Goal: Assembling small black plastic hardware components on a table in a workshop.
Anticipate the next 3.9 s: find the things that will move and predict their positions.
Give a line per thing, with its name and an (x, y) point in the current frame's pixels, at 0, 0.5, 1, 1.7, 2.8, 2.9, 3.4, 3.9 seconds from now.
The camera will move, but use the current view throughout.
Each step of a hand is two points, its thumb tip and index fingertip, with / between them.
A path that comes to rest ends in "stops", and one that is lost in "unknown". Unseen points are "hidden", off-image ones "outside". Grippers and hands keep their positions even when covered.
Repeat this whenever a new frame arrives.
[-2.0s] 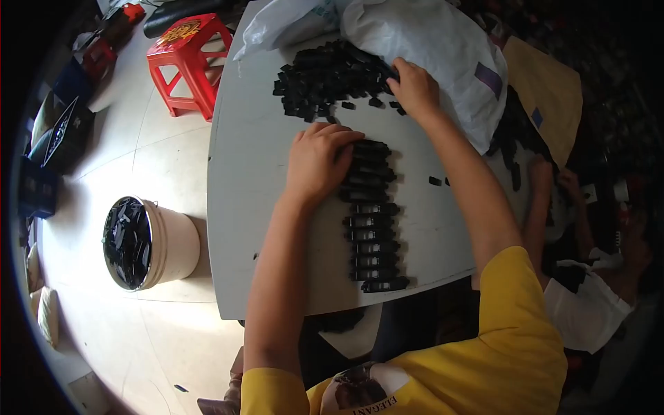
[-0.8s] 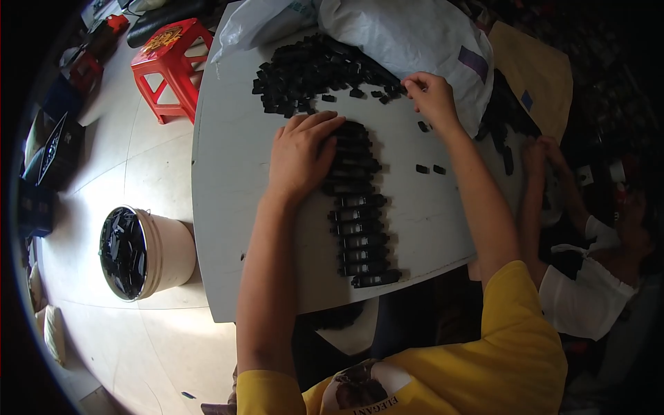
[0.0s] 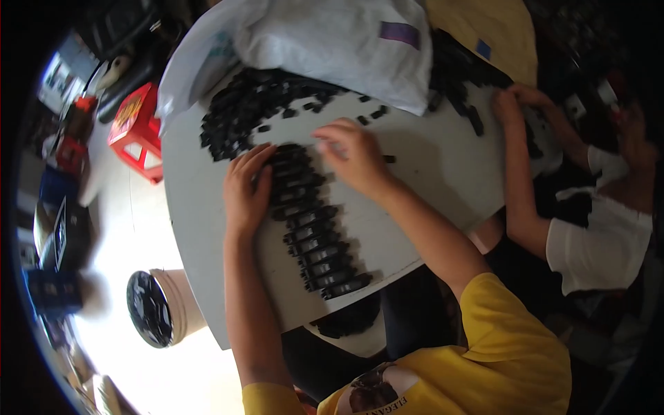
left hand: (266, 168)/(272, 146) (253, 173)/(258, 153) (255, 176)/(258, 154) (267, 173)/(270, 153) (256, 173)/(260, 152) (258, 172)/(261, 153) (268, 158)/(253, 127) (155, 291)/(148, 274)
right hand: (322, 144)/(316, 134) (273, 187)/(267, 154) (278, 174)/(276, 148) (318, 144)/(319, 126) (321, 140)/(328, 119) (315, 142)/(321, 121) (338, 135)/(331, 128) (330, 147)/(326, 141)

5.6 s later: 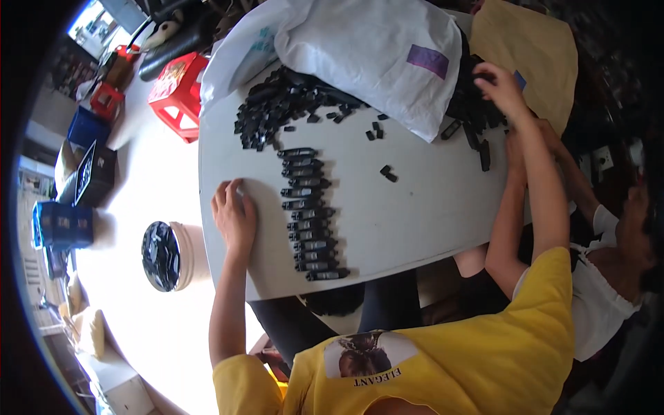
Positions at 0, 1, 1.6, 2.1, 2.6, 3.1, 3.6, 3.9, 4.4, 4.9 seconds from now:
row of long black plastic housings: (309, 214) (309, 214) (309, 214) (309, 214) (328, 207) (316, 218) (315, 235) (314, 240) (312, 246) (310, 246)
long black plastic housing: (297, 153) (297, 153) (297, 153) (297, 153) (302, 152) (331, 167) (348, 203) (353, 208) (360, 216) (367, 223)
small black plastic clip: hidden (345, 141) (311, 148) (311, 150) hidden hidden hidden hidden hidden hidden
left hand: (243, 197)/(239, 181) (284, 160)/(286, 145) (292, 165)/(294, 147) (293, 165)/(297, 148) (333, 208)/(303, 176) (320, 267)/(322, 229) (308, 285)/(311, 248) (305, 270)/(296, 234) (298, 268)/(296, 232) (369, 282)/(372, 246)
right hand: (474, 85)/(473, 78) (348, 145)/(348, 136) (314, 150)/(312, 144) (314, 149)/(315, 144) (313, 148)/(316, 144) (342, 170)/(349, 165) (363, 209)/(367, 184) (350, 244)/(314, 207) (338, 260)/(321, 218) (398, 169)/(401, 160)

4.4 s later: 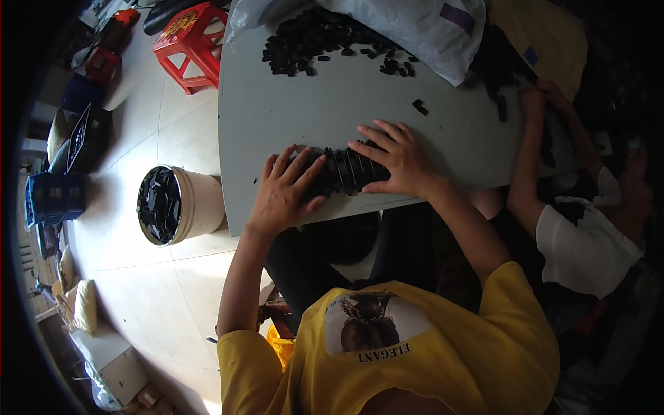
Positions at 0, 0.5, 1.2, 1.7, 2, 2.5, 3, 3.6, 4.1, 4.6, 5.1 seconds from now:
small black plastic clip: (417, 104) (417, 104) (417, 104) (417, 104) (417, 116) (397, 136) (392, 134) hidden hidden hidden hidden
small black plastic clip: (423, 110) (426, 111) (401, 135) hidden hidden hidden hidden hidden hidden hidden hidden
left hand: (321, 196)/(324, 155) (395, 213)/(401, 173) (405, 206)/(408, 165) (406, 204)/(407, 165) (405, 205)/(407, 165) (404, 203)/(405, 164) (404, 204)/(404, 164) (403, 200)/(405, 162) (386, 193)/(390, 155) (390, 197)/(396, 161) (389, 196)/(393, 160)
right hand: (362, 190)/(350, 144) (422, 109)/(426, 101) (404, 137)/(400, 130) (423, 109)/(416, 100) (418, 116)/(416, 110) (397, 138)/(398, 133) (398, 140)/(399, 138) (392, 135)/(399, 136) (395, 144)/(397, 138) (397, 141)/(398, 139) (412, 100)/(408, 96)

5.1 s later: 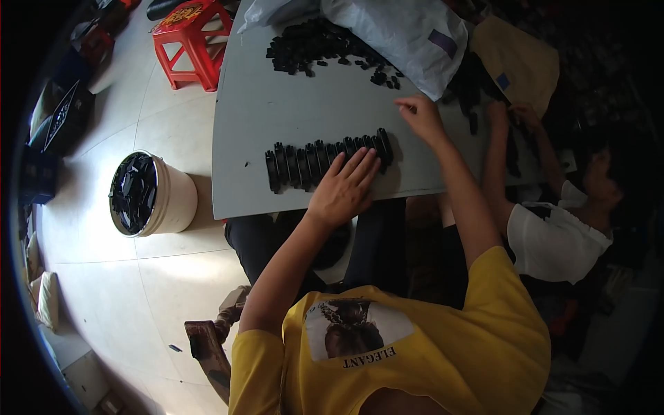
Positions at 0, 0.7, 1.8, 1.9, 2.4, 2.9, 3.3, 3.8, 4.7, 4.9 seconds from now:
small black plastic clip: hidden hidden (392, 84) (392, 83) (383, 143) (375, 136) (364, 142) hidden hidden hidden
small black plastic clip: hidden hidden hidden hidden hidden hidden hidden (401, 87) (352, 141) (350, 141)
left hand: (369, 194)/(376, 159) (368, 192)/(373, 159) (365, 191)/(373, 164) (365, 193)/(373, 165) (364, 188)/(375, 160) (364, 183)/(368, 160) (364, 185)/(367, 162) (362, 186)/(367, 162) (361, 183)/(363, 169) (362, 185)/(362, 173)
right hand: (395, 110)/(391, 106) (383, 136)/(381, 131) (392, 87)/(396, 85) (390, 85)/(397, 85) (384, 145)/(388, 142) (369, 138)/(372, 134) (369, 145)/(365, 139) (399, 94)/(394, 86) (355, 141)/(353, 136) (356, 143)/(354, 140)

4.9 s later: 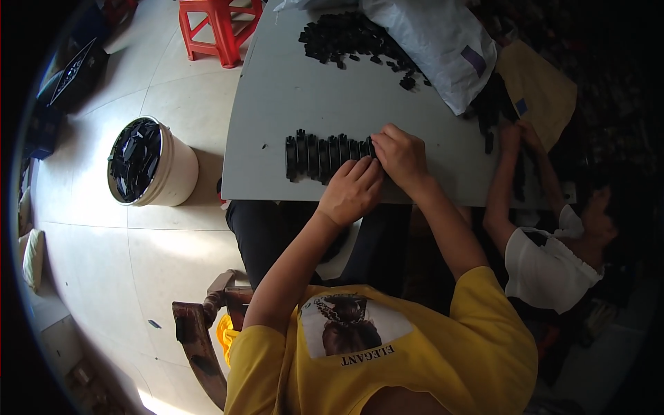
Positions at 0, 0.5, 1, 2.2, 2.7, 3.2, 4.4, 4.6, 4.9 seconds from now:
small black plastic clip: hidden hidden (390, 80) (365, 144) (365, 143) (372, 144) hidden hidden hidden
small black plastic clip: hidden hidden hidden hidden hidden hidden (388, 132) (362, 143) (358, 142)
left hand: (377, 184)/(379, 173) (366, 185)/(375, 168) (360, 191)/(368, 169) (362, 185)/(366, 168) (363, 186)/(366, 170) stops
right hand: (377, 142)/(375, 139) (405, 112)/(397, 108) (389, 82)/(393, 78) (368, 145)/(368, 138) (370, 148)/(367, 141) (376, 153)/(371, 147) (389, 131)/(390, 125) (365, 145)/(362, 139) (359, 144)/(358, 138)

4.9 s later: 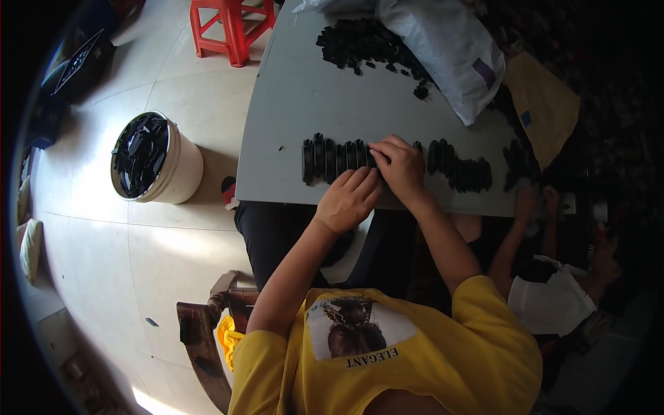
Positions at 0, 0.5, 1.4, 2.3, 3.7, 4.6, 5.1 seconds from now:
small black plastic clip: hidden hidden (393, 86) (362, 145) hidden hidden hidden
small black plastic clip: hidden hidden hidden hidden (375, 126) (354, 147) hidden
left hand: (372, 192)/(376, 181) (373, 193)/(376, 182) (370, 194)/(378, 179) (364, 191)/(370, 171) (365, 191)/(371, 173) (366, 192)/(370, 173) (351, 191)/(363, 174)
right hand: (373, 151)/(372, 146) (375, 158)/(376, 160) (392, 92)/(393, 89) (370, 151)/(364, 145) (381, 126)/(379, 122) (359, 153)/(362, 154) (388, 100)/(387, 93)

